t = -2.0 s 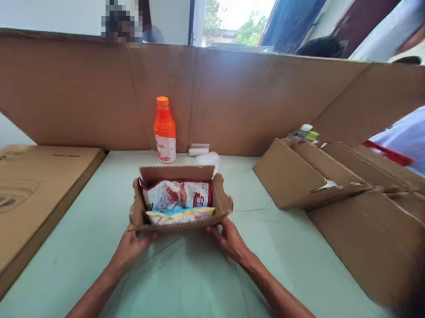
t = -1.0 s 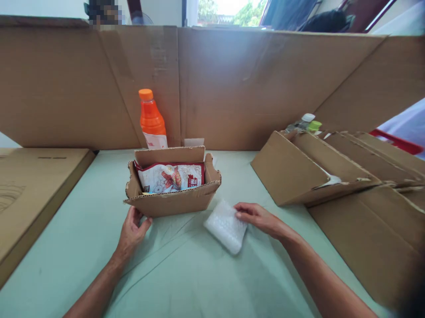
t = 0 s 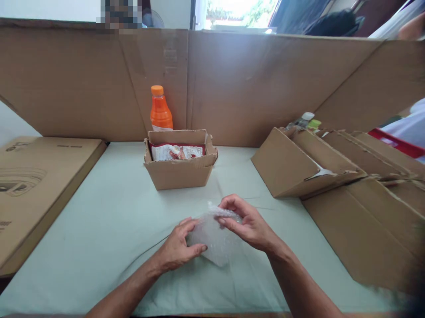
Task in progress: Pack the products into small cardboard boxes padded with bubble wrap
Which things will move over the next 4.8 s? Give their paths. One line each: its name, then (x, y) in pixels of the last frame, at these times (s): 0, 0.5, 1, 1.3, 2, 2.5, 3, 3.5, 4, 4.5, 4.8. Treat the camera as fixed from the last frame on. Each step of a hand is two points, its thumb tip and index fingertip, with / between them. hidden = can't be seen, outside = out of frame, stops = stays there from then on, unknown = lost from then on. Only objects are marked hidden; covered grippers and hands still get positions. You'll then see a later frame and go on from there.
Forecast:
bubble wrap strip: (214, 235) (184, 258) (184, 256) (185, 241) (235, 235) (187, 237) (188, 236) (188, 233) (186, 231) (185, 237) (184, 231)
left hand: (205, 247)/(207, 227) (164, 273)/(162, 248) (163, 255)/(169, 253) (169, 276)/(169, 266) (167, 275)/(175, 264) (164, 290)/(169, 283) (164, 265)/(162, 278) (163, 267)/(162, 272) (169, 259)/(175, 245) (168, 263)/(176, 250) (170, 254)/(175, 240)
right hand: (221, 218)/(222, 215) (197, 208)/(194, 190) (187, 283)/(181, 270) (189, 250)/(196, 264) (224, 282)/(212, 262) (188, 284)/(182, 290) (193, 261)/(195, 257) (191, 287)/(183, 274) (197, 265)/(194, 253) (194, 264)/(188, 253) (190, 260)/(185, 250)

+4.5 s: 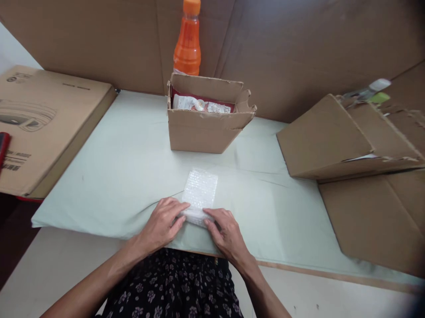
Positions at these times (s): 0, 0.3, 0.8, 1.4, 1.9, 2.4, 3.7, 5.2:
small cardboard box with snack bags: (207, 117) (207, 117) (207, 117) (207, 117) (210, 114) (209, 111) (187, 172) (405, 229)
bubble wrap strip: (199, 197) (198, 192) (198, 194) (203, 201) (225, 101) (199, 127) (408, 188) (408, 188)
left hand: (183, 215)/(191, 206) (185, 208)/(190, 197) (182, 202)/(179, 187) (188, 202)/(182, 178) (186, 130)/(194, 132) (187, 127)/(195, 124) (158, 200)/(147, 174) (244, 256)/(259, 249)
right hand: (208, 219)/(202, 210) (203, 216)/(199, 207) (205, 209)/(201, 202) (210, 207)/(207, 205) (238, 89)/(233, 88) (208, 118)/(204, 120) (224, 189)/(224, 176) unknown

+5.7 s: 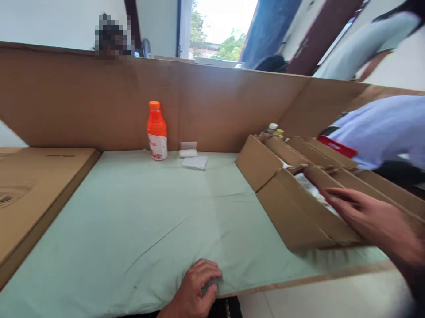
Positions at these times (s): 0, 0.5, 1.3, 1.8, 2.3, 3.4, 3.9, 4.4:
bubble wrap strip: (307, 184) (311, 187) (214, 223) (215, 222) (206, 226) (204, 199) (216, 200) (205, 166)
folded bubble wrap piece: hidden hidden hidden hidden hidden (217, 197) (228, 201) (217, 169)
left hand: (214, 289)/(225, 278) (219, 283)/(225, 280) (219, 220)/(215, 225) (218, 221)/(216, 223) (211, 222)/(208, 225) (214, 192)/(197, 188) (223, 197)/(213, 191) (216, 166)/(208, 162)
right hand: (329, 200)/(318, 198) (326, 196)/(322, 192) (287, 169)/(287, 173) (287, 168)/(289, 170) (284, 170)/(282, 170) unknown

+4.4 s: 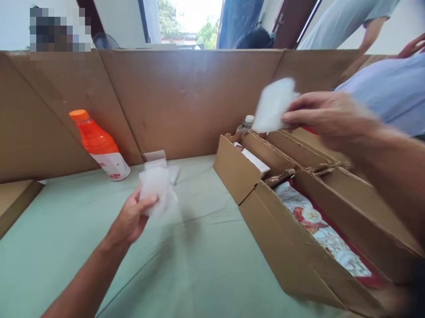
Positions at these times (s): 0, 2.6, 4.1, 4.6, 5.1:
folded bubble wrap piece: (274, 106) (206, 170) stops
folded bubble wrap piece: hidden (157, 215) (159, 185) stops
loose bubble wrap sheet: hidden (358, 197) (193, 167) (194, 165) (152, 160)
left hand: (159, 194)/(159, 182) (159, 208)/(157, 201) (201, 190)/(195, 170) (187, 179)/(192, 178) (140, 169)/(133, 161)
right hand: (272, 115)/(270, 116) (353, 187)/(386, 199) unknown

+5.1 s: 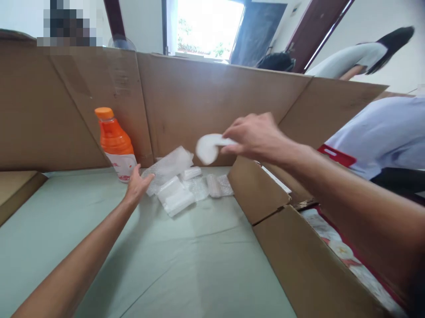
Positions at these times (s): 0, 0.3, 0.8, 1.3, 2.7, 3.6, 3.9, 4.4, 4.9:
small cardboard box with snack bags: (325, 265) (325, 265) (325, 265) (325, 265) (325, 265) (325, 265) (333, 289) (135, 314) (148, 267)
loose bubble wrap sheet: (169, 167) (162, 166) (162, 166) (152, 168) (150, 168) hidden hidden hidden hidden
curled bubble wrap piece: hidden (217, 185) (193, 172) (181, 175) (170, 175) hidden hidden hidden hidden
left hand: (154, 173)/(146, 163) (159, 201)/(152, 181) (171, 212)/(175, 203) (165, 196)/(166, 177) outside/(114, 286) outside outside outside outside/(94, 286)

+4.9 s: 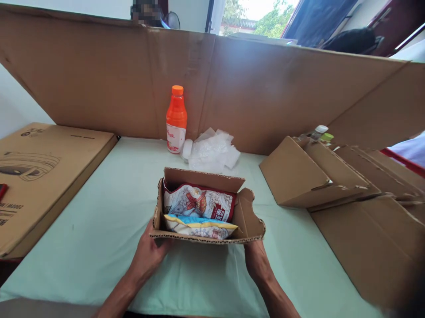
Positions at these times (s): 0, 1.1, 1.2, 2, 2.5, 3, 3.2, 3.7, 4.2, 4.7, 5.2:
small cardboard box with snack bags: (205, 212) (202, 215) (199, 208) (200, 175) (202, 175) (209, 168) stops
long bubble wrap strip: (211, 152) (258, 142) (261, 176) (258, 228) (248, 222) (253, 231) (253, 231) (244, 252) (224, 268) (196, 269) (196, 275)
left hand: (172, 234)/(168, 215) (165, 231)/(162, 217) (167, 228)/(163, 219) (181, 195)/(173, 186) (173, 227)/(168, 210) (184, 186)/(178, 173) (181, 200)/(173, 183) (221, 288)/(232, 265) (185, 302)/(198, 305) outside/(198, 314) outside
right hand: (242, 224)/(231, 208) (272, 156)/(272, 151) (288, 193)/(284, 189) (226, 203)/(225, 192) (249, 241)/(246, 231) (230, 190)/(228, 182) (247, 217)/(243, 208) (252, 250)/(245, 240) (236, 241)/(229, 233) (203, 241)/(197, 229) (201, 240)/(196, 229)

